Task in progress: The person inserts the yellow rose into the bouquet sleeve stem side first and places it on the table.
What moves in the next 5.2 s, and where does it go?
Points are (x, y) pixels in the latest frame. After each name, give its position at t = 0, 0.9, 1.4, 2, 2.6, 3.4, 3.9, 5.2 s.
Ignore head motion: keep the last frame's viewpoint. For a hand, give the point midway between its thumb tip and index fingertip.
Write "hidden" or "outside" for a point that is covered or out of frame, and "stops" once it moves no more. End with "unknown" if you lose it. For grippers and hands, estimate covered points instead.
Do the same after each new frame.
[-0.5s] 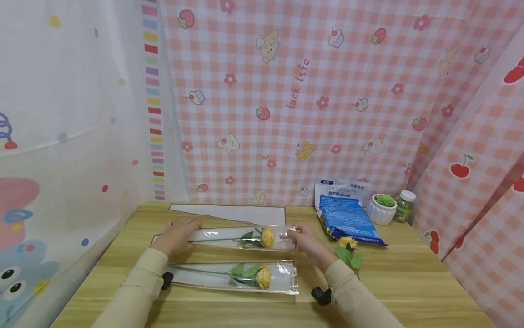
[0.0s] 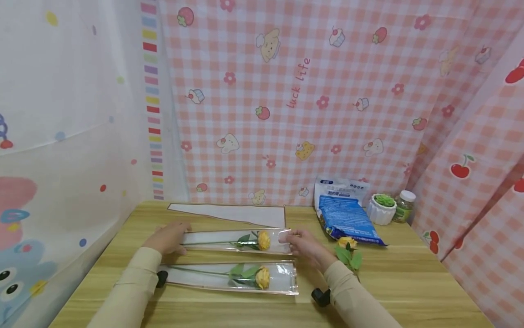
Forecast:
clear bouquet sleeve: (231, 212) (231, 212) (230, 212) (233, 221) (240, 218) (245, 215) stops
right hand: (283, 235) (291, 215) (280, 211) (284, 217) (291, 200) (291, 206) (287, 198) (286, 208)

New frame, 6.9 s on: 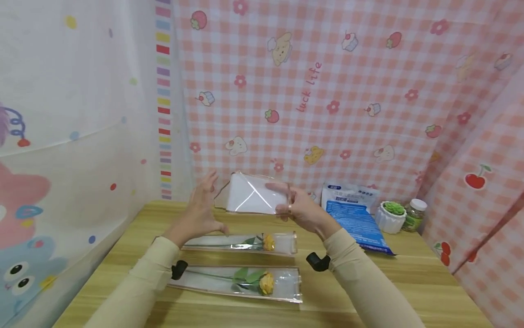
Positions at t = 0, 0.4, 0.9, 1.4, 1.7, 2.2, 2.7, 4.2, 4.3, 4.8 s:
clear bouquet sleeve: (248, 194) (253, 198) (244, 214) (235, 215) (227, 220) (205, 237) (199, 247) (202, 237) stops
left hand: (224, 203) (230, 198) (218, 212) (203, 210) (206, 214) (277, 238) (272, 243) (266, 232) stops
right hand: (268, 196) (282, 196) (287, 216) (282, 217) (279, 220) (267, 232) (266, 230) (322, 227) (332, 231) (361, 272)

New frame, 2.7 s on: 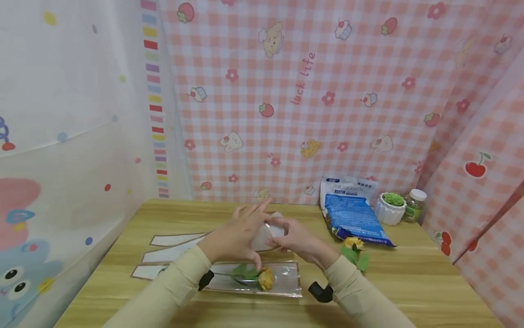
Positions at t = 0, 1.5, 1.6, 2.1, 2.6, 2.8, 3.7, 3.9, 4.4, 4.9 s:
clear bouquet sleeve: (195, 246) (199, 236) stops
yellow rose: (358, 258) (358, 258) (358, 258) (358, 258) (354, 267) (355, 267) (362, 248) (366, 242) (370, 230) (371, 222)
left hand: (268, 240) (262, 229) stops
right hand: (263, 227) (319, 221) (330, 226) (360, 266) (356, 271) (354, 269) (358, 249) (360, 241) (363, 224) (361, 216)

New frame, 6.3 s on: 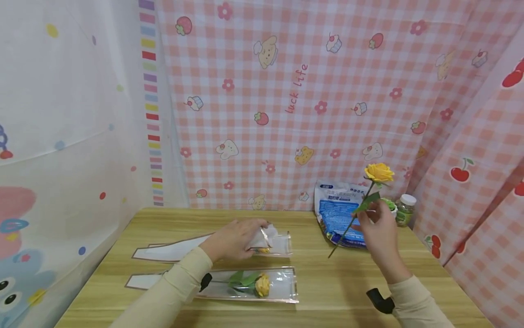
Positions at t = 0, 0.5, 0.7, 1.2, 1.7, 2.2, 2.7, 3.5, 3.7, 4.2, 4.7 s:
yellow rose: (361, 203) (359, 197) (356, 196) (347, 199) (329, 211) (325, 211) (325, 214) (322, 221) (322, 223) (323, 222) (314, 224)
right hand: (356, 203) (351, 197) (351, 190) (352, 187) (340, 196) (344, 199) (340, 199) (344, 204) (357, 206) (359, 210) (350, 209)

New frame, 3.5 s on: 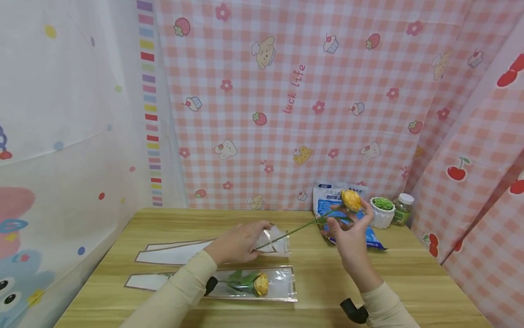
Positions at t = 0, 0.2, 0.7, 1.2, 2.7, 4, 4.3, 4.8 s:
yellow rose: (319, 220) (319, 222) (321, 221) (312, 223) (296, 229) (288, 232) (286, 233) (283, 234)
right hand: (341, 203) (354, 205) (356, 209) (348, 208) (324, 213) (314, 215) (312, 215) (307, 218)

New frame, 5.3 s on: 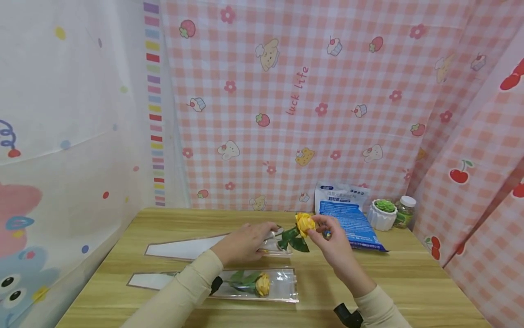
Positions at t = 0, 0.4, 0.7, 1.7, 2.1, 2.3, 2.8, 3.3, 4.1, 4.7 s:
clear bouquet sleeve: (208, 244) (208, 244) (209, 246) (209, 243) (211, 240) (211, 239) (216, 234) (216, 235) (219, 233) (219, 233)
yellow rose: (283, 235) (281, 236) (280, 238) (273, 239) (272, 240) (270, 240) (267, 239) (265, 239) stops
right hand: (305, 221) (300, 225) (299, 228) (293, 230) (290, 234) (289, 233) (286, 238) (283, 237) (274, 241) (266, 237)

